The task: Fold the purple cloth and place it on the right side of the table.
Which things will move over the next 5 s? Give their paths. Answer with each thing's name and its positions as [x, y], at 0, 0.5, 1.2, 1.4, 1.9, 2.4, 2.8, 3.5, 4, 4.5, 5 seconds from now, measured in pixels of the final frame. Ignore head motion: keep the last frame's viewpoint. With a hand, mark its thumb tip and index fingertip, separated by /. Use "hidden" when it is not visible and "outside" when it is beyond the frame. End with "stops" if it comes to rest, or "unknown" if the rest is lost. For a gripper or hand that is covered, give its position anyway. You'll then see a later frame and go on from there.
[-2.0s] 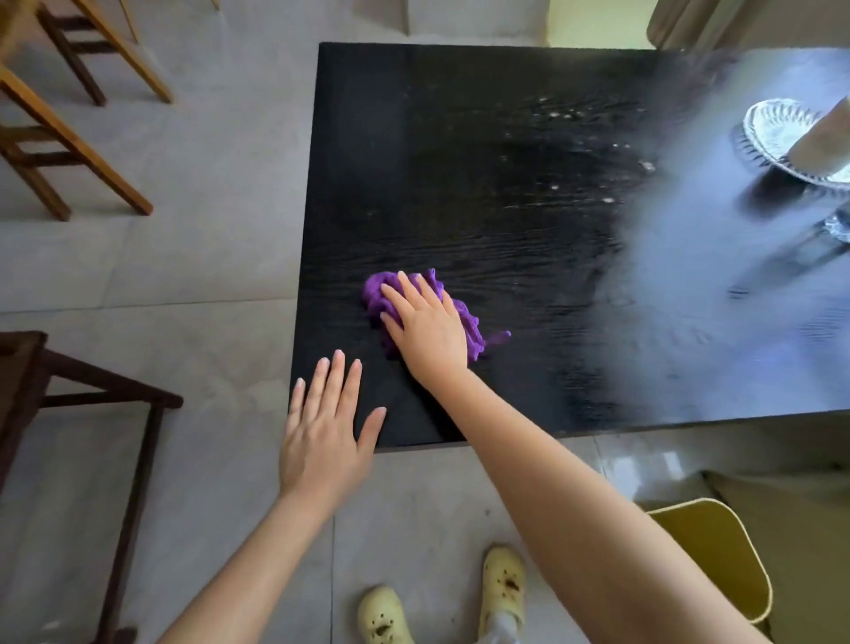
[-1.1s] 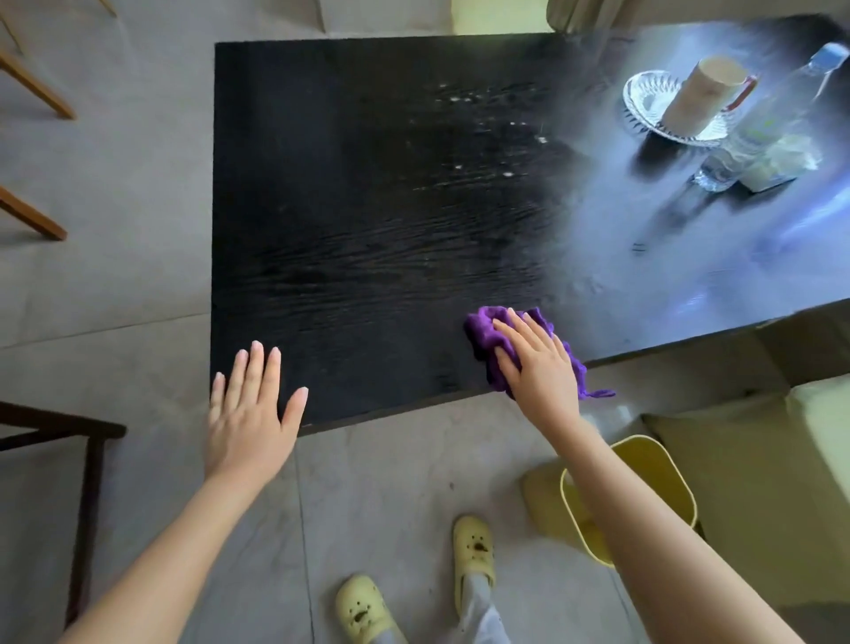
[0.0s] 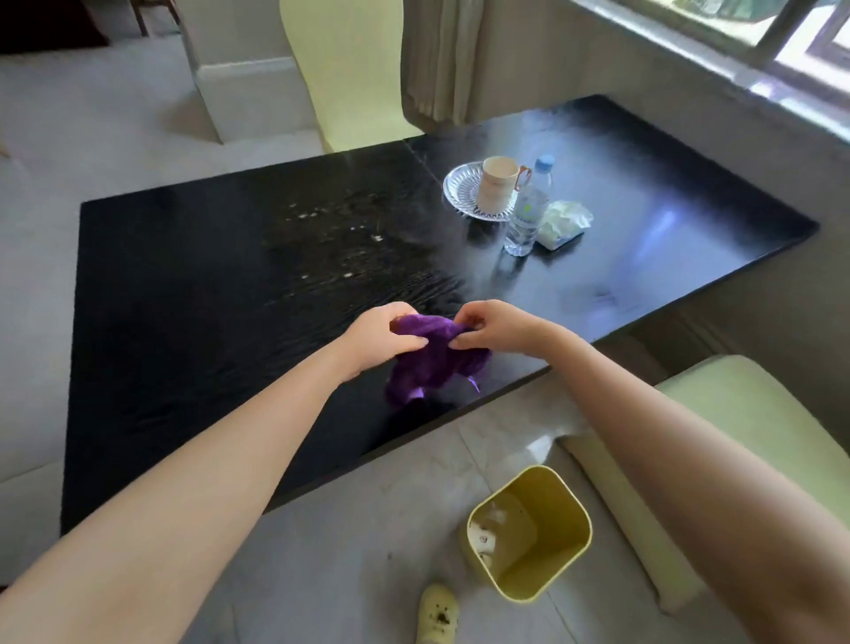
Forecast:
purple cloth: [434, 356] [575, 246] [551, 211] [551, 225] [608, 186] [611, 213] [615, 206] [605, 237] [605, 245] [620, 246] [620, 224]
left hand: [425, 341]/[425, 330] [546, 214]/[558, 193] [538, 206]/[559, 183] [522, 224]/[540, 208] [512, 251]/[516, 232] [511, 220]/[521, 211] [533, 177]/[537, 183] [528, 214]/[531, 205] [525, 215]/[532, 215] [610, 214]/[612, 215] [620, 217]/[631, 212]
right hand: [450, 346]/[453, 336] [597, 243]/[609, 234] [597, 253]/[599, 243] [604, 226]/[604, 217] [675, 146]/[667, 139] [721, 203]/[715, 201] [732, 224]/[726, 229] [705, 272]/[696, 266] [698, 293]/[710, 283] [641, 227]/[651, 228] [642, 257]/[634, 228]

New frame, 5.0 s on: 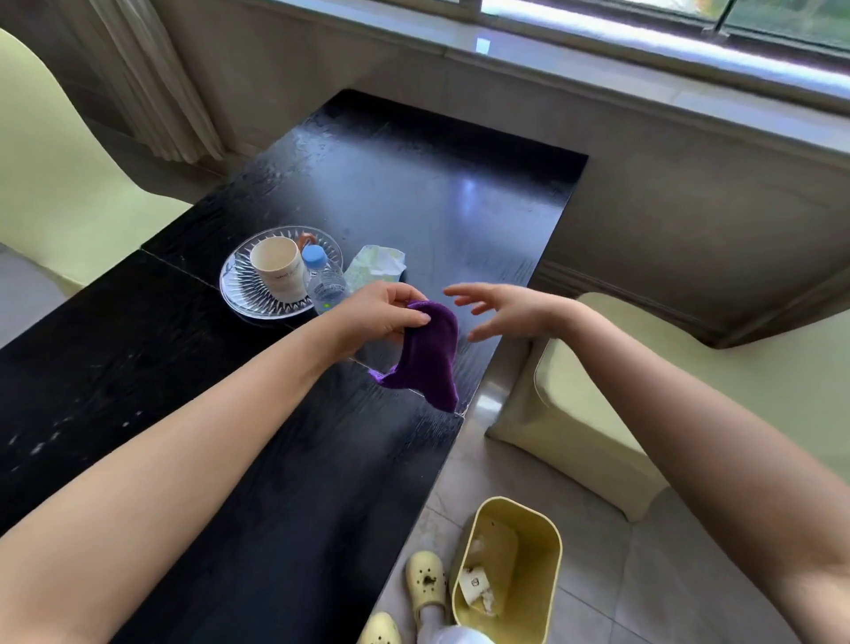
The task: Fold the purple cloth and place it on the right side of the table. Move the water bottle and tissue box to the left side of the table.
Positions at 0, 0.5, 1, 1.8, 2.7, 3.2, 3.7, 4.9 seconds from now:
purple cloth: [428, 356] [413, 297] [443, 360] [430, 372] stops
water bottle with blue cap: [324, 280] [324, 280] [324, 280] [324, 280] [255, 301] [111, 404] outside outside
pale green tissue pack: [376, 267] [376, 267] [376, 267] [376, 267] [369, 274] [276, 341] [103, 492] outside
left hand: [425, 321]/[433, 314] [385, 289]/[391, 285] [462, 419]/[463, 414] [348, 318]/[307, 304] [277, 300]/[238, 285] [136, 389]/[81, 387] outside outside
right hand: [469, 340]/[446, 300] [452, 277]/[453, 268] [506, 359]/[496, 360] [409, 321]/[416, 306] [384, 296]/[382, 292] [307, 354]/[298, 348] [137, 494]/[122, 488] outside

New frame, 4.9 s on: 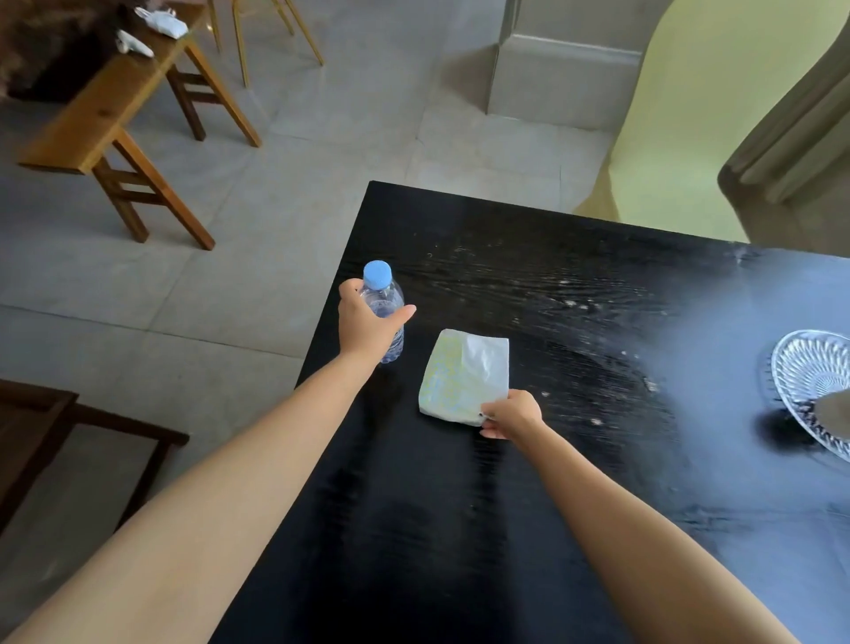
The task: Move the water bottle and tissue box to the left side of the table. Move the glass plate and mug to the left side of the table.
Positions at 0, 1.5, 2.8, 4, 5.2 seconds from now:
clear patterned glass plate: [821, 388] [821, 388] outside [561, 372] [598, 416]
cream mug with brown handle: [835, 413] [835, 413] outside [469, 349] [374, 402]
left hand: [412, 306]/[369, 285] [831, 396]/[782, 381] outside [510, 384]/[479, 309] [376, 452]/[371, 371]
right hand: [488, 414]/[484, 408] outside outside [614, 427]/[618, 417] [496, 418]/[497, 384]

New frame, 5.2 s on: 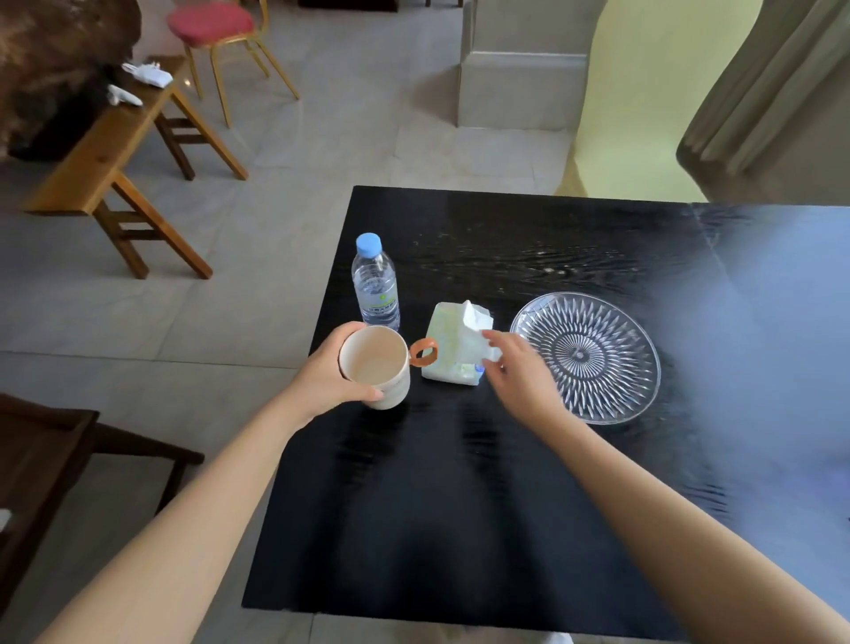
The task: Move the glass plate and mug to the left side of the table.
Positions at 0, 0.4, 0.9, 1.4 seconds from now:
left hand: [383, 396]/[371, 327] [372, 396]/[370, 329] [367, 379]/[367, 313] [369, 377]/[359, 309]
right hand: [487, 360]/[484, 332] [422, 358]/[417, 357] [440, 366]/[436, 339] [483, 400]/[471, 398]

